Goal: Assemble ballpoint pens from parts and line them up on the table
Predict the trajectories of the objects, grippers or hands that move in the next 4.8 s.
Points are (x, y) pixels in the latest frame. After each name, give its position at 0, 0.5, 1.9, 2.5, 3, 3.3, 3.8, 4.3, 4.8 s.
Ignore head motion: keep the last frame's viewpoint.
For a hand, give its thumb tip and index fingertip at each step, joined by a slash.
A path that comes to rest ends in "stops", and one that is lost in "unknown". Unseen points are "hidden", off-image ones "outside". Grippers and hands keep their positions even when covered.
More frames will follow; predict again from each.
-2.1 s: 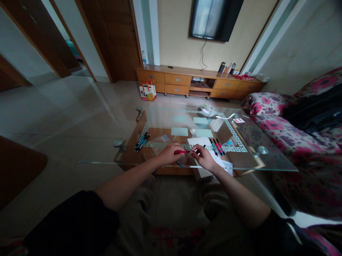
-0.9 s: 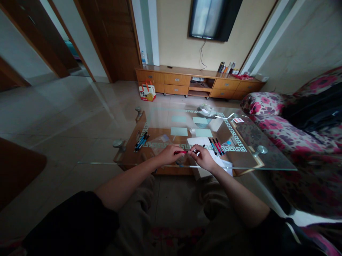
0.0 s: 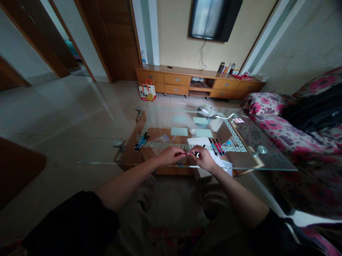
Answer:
thin pen refill: (200, 149) (207, 145) (198, 144) (196, 144) (195, 144) (194, 145) (192, 145) (190, 151) hidden
left hand: (186, 156)/(183, 159) (185, 155)/(184, 157) (183, 153)/(183, 155) (183, 151)/(182, 153) (182, 151)/(182, 152) (182, 150)/(182, 152) (182, 150)/(182, 152) (179, 153)/(180, 154) (177, 154)/(178, 154)
right hand: (188, 154)/(190, 156) (203, 146)/(202, 139) (201, 144)/(197, 140) (199, 144)/(197, 141) (198, 145)/(197, 141) (198, 145)/(196, 142) (195, 146)/(194, 145) (192, 154)/(190, 150) (190, 155)/(187, 152)

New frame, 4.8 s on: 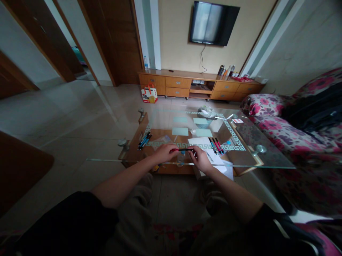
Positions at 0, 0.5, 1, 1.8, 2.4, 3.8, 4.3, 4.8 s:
right hand: (190, 152)/(188, 149) (188, 154)/(186, 150) (189, 153)/(187, 150) (187, 153)/(185, 152) (186, 153)/(185, 153) (184, 154)/(185, 155) (200, 148)/(199, 145) (199, 149)/(195, 147)

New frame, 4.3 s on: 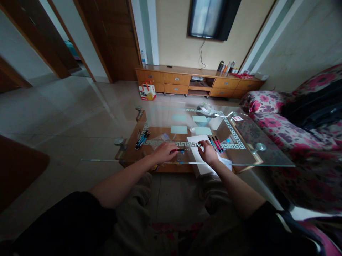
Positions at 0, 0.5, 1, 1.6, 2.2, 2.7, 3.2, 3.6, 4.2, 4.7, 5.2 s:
right hand: (199, 147)/(198, 144) (198, 148)/(195, 145) (194, 145)/(192, 145) (189, 147)/(189, 146) (188, 149)/(188, 147) (187, 150)/(187, 148) (187, 149)/(187, 154) (187, 150)/(187, 150) (187, 151)/(186, 153) (186, 150)/(185, 155) (192, 145)/(191, 149)

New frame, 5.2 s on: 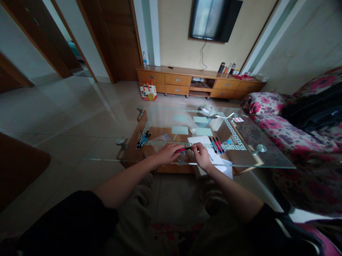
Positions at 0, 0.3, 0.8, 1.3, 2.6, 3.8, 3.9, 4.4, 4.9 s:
red pen with black grip: (185, 149) (187, 147) (189, 148) (212, 142) (214, 140) (220, 145) stops
blue pen with black grip: hidden hidden hidden hidden (146, 139) (146, 136) (146, 136) (151, 132) (176, 145)
left hand: (181, 154)/(186, 147) (180, 155)/(187, 148) (183, 161)/(188, 149) (180, 154)/(184, 149) (176, 151)/(179, 149) (145, 137)/(144, 134) (145, 137)/(145, 135) (149, 136)/(152, 132) (176, 148)/(176, 146)
right hand: (193, 145)/(192, 149) (200, 141)/(197, 145) (190, 146)/(190, 144) (212, 144)/(210, 140) (217, 143)/(215, 144) (200, 146)/(200, 146) (200, 146)/(200, 146) (195, 145)/(195, 144) (188, 145)/(186, 144)

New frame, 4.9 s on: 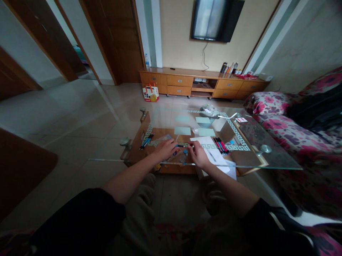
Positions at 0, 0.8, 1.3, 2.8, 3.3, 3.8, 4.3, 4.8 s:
right hand: (190, 146)/(188, 145) (188, 145)/(189, 154) (188, 146)/(188, 154) (188, 148)/(189, 149) (190, 147)/(190, 153) (189, 149)/(189, 149) (191, 148)/(190, 151) (197, 144)/(197, 146)

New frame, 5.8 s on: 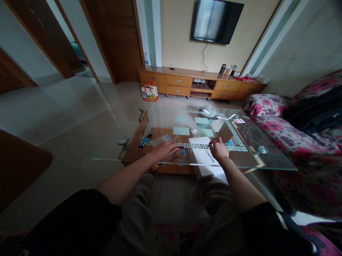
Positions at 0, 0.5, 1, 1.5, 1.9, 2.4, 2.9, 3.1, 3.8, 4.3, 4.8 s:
right hand: (210, 145)/(210, 145) (200, 142)/(199, 141) (186, 156)/(180, 145) (186, 157)/(184, 141) (186, 157)/(184, 141) (187, 157)/(184, 141) (187, 156)/(184, 140) (187, 156)/(185, 140) (188, 155)/(185, 140) stops

